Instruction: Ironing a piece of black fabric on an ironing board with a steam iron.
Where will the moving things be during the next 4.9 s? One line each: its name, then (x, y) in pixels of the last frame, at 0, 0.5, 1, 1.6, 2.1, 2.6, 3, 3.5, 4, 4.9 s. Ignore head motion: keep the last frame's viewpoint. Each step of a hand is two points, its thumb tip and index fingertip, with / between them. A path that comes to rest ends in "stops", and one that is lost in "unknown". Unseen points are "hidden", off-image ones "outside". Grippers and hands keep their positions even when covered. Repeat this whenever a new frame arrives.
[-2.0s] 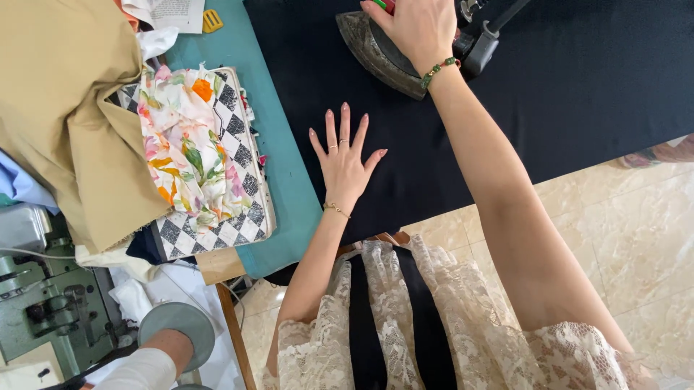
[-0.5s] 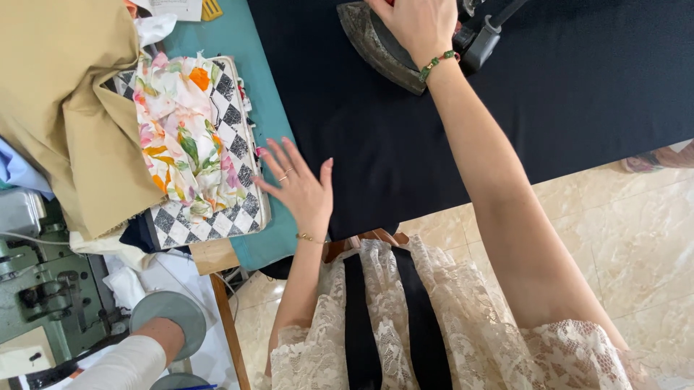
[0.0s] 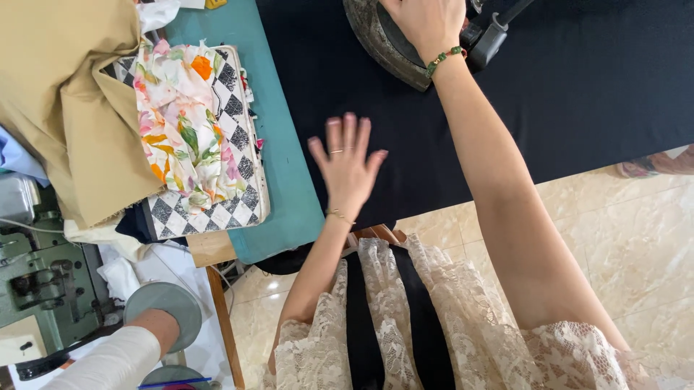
steam iron with red handle: (413, 68) (407, 102) (400, 137) (376, 129) (357, 101) (392, 130) (386, 87) (386, 82) (386, 74) (396, 115)
left hand: (383, 155)/(361, 121) (314, 177)/(288, 154) (309, 179)/(288, 156) (307, 182)/(287, 158) (307, 179)/(285, 156) (306, 179)/(286, 156) (330, 175)/(305, 151) (326, 178)/(290, 152) (317, 185)/(288, 160) (312, 181)/(293, 158)

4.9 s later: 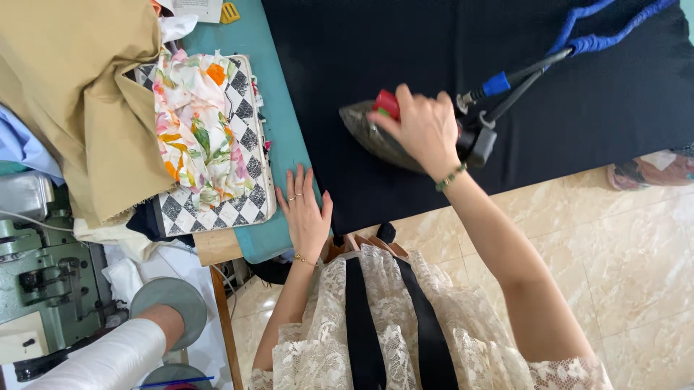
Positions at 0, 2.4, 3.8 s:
steam iron with red handle: (412, 132) hidden (377, 81)

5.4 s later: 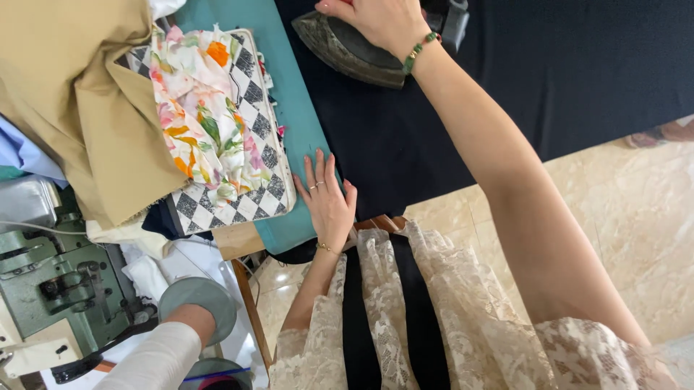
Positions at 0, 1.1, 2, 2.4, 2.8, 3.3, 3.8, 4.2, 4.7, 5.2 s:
steam iron with red handle: hidden (445, 81) (428, 78) (432, 147) (436, 148) (435, 142) (434, 141) (434, 140) (406, 108) (396, 90)
left hand: (343, 182)/(329, 155) (382, 194)/(343, 167) (343, 194)/(322, 169) (336, 190)/(323, 169) stops

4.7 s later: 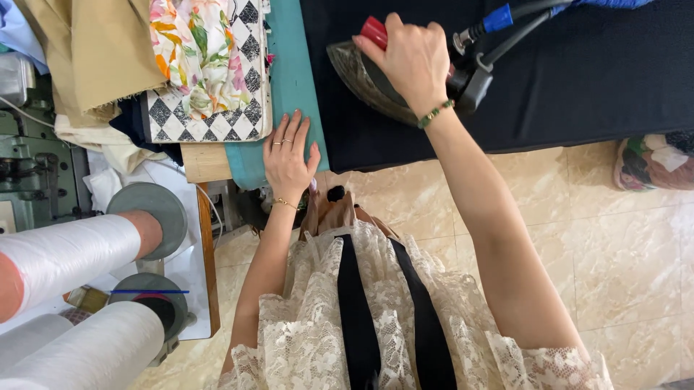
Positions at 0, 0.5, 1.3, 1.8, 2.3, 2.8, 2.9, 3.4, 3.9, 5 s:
steam iron with red handle: (401, 74) (395, 54) (428, 119) (421, 100) (417, 98) (388, 60) (385, 48) (382, 38) (415, 112) (387, 23)
left hand: (312, 141)/(305, 119) (311, 142)/(305, 121) (313, 144)/(308, 122) (312, 143)/(307, 121) (290, 151)/(291, 141) (227, 130)/(212, 109) (228, 129)/(213, 109) (225, 125)/(211, 104) (228, 126)/(215, 106) (239, 148)/(223, 126)
right hand: (354, 40)/(395, 41) (347, 12)/(385, 0) (382, 100)/(422, 94) (375, 76)/(417, 73) (370, 71)/(412, 68) (338, 24)/(381, 17) (333, 7)/outside outside (369, 92)/(409, 84) outside

